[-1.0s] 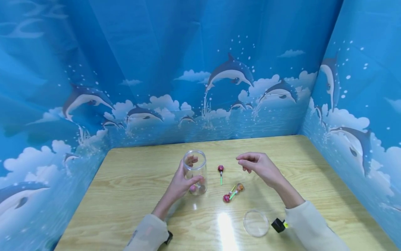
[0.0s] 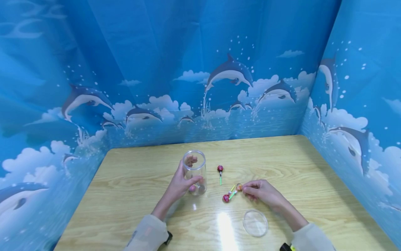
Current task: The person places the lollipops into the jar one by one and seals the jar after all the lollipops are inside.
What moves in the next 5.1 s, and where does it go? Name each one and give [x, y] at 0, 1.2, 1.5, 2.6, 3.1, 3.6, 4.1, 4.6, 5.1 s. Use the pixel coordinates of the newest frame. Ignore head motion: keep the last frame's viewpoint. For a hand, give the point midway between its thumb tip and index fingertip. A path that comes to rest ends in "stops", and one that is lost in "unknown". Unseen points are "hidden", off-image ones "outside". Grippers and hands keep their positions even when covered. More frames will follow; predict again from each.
orange lollipop with green stick: [238, 188] [238, 184] [238, 184] [245, 173] [246, 165] [243, 163] [243, 162] [238, 158] [222, 152]
right hand: [242, 189] [241, 192] [242, 191] [255, 173] [256, 165] [254, 163] [254, 162] [249, 157] [233, 150]

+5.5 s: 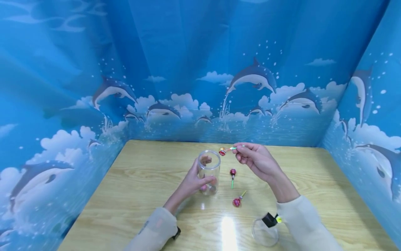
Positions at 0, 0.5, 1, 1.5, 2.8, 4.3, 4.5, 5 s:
orange lollipop with green stick: [224, 151] [212, 155] [208, 159] [209, 163] hidden hidden hidden hidden
right hand: [235, 147] [221, 149] [216, 151] [212, 152] [243, 170] [243, 192] [243, 193] [244, 196]

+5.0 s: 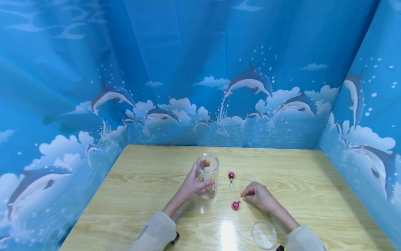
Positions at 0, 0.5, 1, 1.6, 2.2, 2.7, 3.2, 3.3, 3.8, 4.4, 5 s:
red lollipop with yellow stick: [237, 204] [235, 199] [239, 187] [240, 170] [234, 160] [226, 156] [212, 157] [211, 157] [206, 160] hidden hidden
right hand: [242, 199] [244, 198] [249, 185] [252, 170] [247, 159] [238, 155] [224, 155] [222, 155] [216, 154] [209, 153] [227, 154]

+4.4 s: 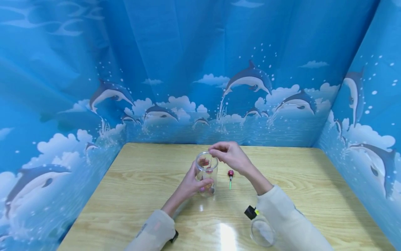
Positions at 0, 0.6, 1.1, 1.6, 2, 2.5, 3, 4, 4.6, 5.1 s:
dark red lollipop with green stick: [231, 175] [231, 175] [231, 175] [231, 175] [231, 175] [231, 175] [231, 174] [233, 172] [236, 157] [232, 155]
right hand: [209, 151] [226, 152] [236, 169] [235, 178] [232, 181] [229, 184] [236, 186] [243, 172] [250, 158] [246, 155]

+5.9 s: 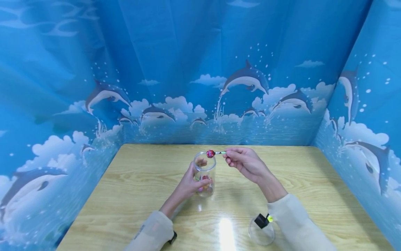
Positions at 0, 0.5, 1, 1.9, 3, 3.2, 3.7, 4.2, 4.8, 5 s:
dark red lollipop with green stick: [212, 153] [206, 154] [205, 160] hidden hidden hidden hidden hidden hidden hidden
clear round plastic jar lid: [261, 231] [261, 231] [261, 231] [261, 231] [261, 231] [261, 231] [261, 231] [262, 231] [261, 221] [260, 220]
right hand: [224, 152] [218, 152] [211, 150] [215, 150] [259, 191] [261, 200] [260, 219] [257, 228] [255, 222] [255, 220]

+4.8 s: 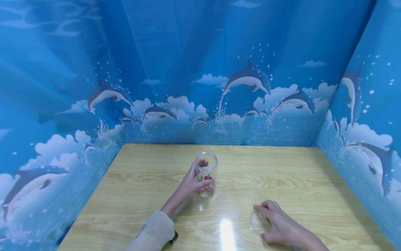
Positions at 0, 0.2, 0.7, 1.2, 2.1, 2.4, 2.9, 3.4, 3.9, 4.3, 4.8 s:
clear round plastic jar lid: [262, 222] [261, 221] [251, 186] [233, 168] [228, 159] [225, 157] [215, 156] [209, 158] [206, 161] stops
right hand: [257, 222] [256, 220] [246, 185] [231, 167] [226, 158] [223, 155] [213, 155] [208, 157] [205, 159] [206, 160] [209, 161]

